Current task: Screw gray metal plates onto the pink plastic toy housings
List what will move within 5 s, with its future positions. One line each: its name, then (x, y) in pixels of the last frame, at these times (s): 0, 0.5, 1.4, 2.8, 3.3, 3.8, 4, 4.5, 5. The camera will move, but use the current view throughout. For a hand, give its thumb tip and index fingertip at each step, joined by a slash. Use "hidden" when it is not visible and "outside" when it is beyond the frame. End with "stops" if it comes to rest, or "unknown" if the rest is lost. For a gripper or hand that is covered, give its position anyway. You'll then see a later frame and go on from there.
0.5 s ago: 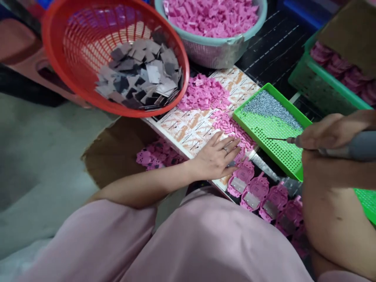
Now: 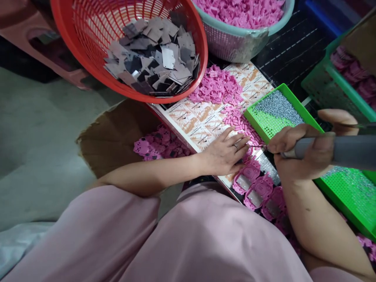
gray electric screwdriver: (332, 150) outside outside (373, 191) (371, 192) outside outside outside outside
left hand: (244, 166)/(248, 148) (244, 164)/(247, 147) (251, 184)/(257, 166) (254, 185)/(261, 165) stops
right hand: (317, 135)/(325, 123) outside (355, 103)/(360, 93) outside (348, 174)/(364, 151) unknown

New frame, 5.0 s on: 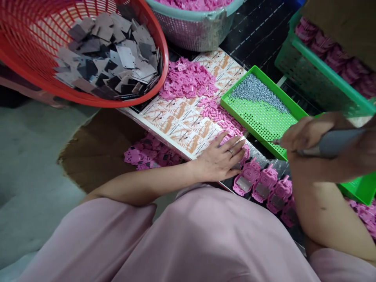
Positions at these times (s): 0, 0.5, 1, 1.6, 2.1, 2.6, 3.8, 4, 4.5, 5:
gray electric screwdriver: (335, 143) (321, 158) outside (369, 120) outside hidden outside outside (372, 180) outside
left hand: (241, 171)/(244, 152) (242, 170)/(245, 153) (251, 191)/(256, 166) (254, 180)/(259, 158) (257, 185)/(261, 160) (255, 184)/(258, 162) (256, 184)/(259, 159) (255, 182)/(258, 159) (254, 180)/(258, 159) (267, 199)/(272, 172)
right hand: (353, 142)/(322, 136) (284, 151)/(294, 134) outside (351, 106)/(346, 105) outside unknown

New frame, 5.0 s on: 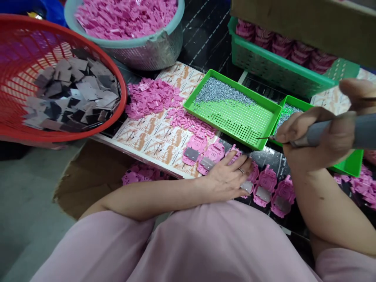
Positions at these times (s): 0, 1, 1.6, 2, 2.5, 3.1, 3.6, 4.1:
gray electric screwdriver: (332, 132) (321, 124) (321, 130) (330, 126) (330, 165) (351, 117) (340, 109) (344, 175)
left hand: (252, 195)/(253, 166) (248, 187)/(251, 163) (249, 187)/(250, 164) (249, 186)/(251, 162) stops
right hand: (327, 115)/(321, 100) (280, 123)/(290, 97) (271, 127)/(261, 122) (298, 124)/(309, 84) (306, 160)/(312, 140) (353, 99)/(335, 107) (309, 97)/(313, 90) (324, 171)/(337, 140)

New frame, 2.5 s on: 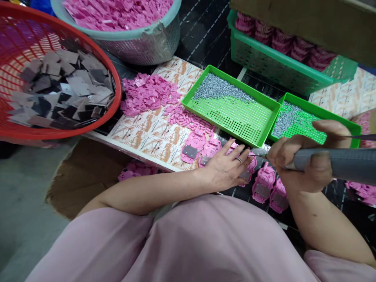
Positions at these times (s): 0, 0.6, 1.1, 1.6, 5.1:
gray electric screwdriver: (332, 161) (353, 114) (342, 106) (346, 171) hidden
left hand: (247, 182)/(251, 159) (247, 183)/(251, 159) (248, 183)/(252, 159) (247, 180)/(252, 157) (242, 171)/(241, 159)
right hand: (308, 157)/(315, 136) (355, 95)/(337, 104) (310, 93)/(314, 86) (325, 167)/(340, 136) unknown

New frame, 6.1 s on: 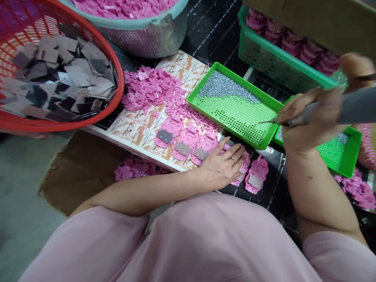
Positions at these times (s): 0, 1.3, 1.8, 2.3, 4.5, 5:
gray electric screwdriver: hidden (339, 110) (341, 111) (369, 188) (356, 191) (345, 196)
left hand: (244, 171)/(246, 156) (244, 171)/(245, 155) (245, 172)/(246, 156) (258, 190)/(266, 167) stops

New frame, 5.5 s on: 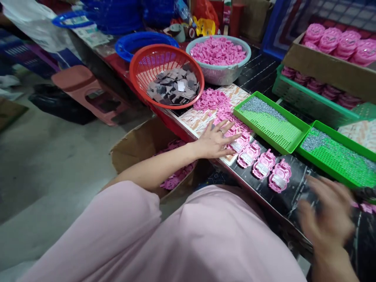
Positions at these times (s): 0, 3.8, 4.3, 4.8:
stack of pink housings: (365, 52) (363, 58) outside (344, 96)

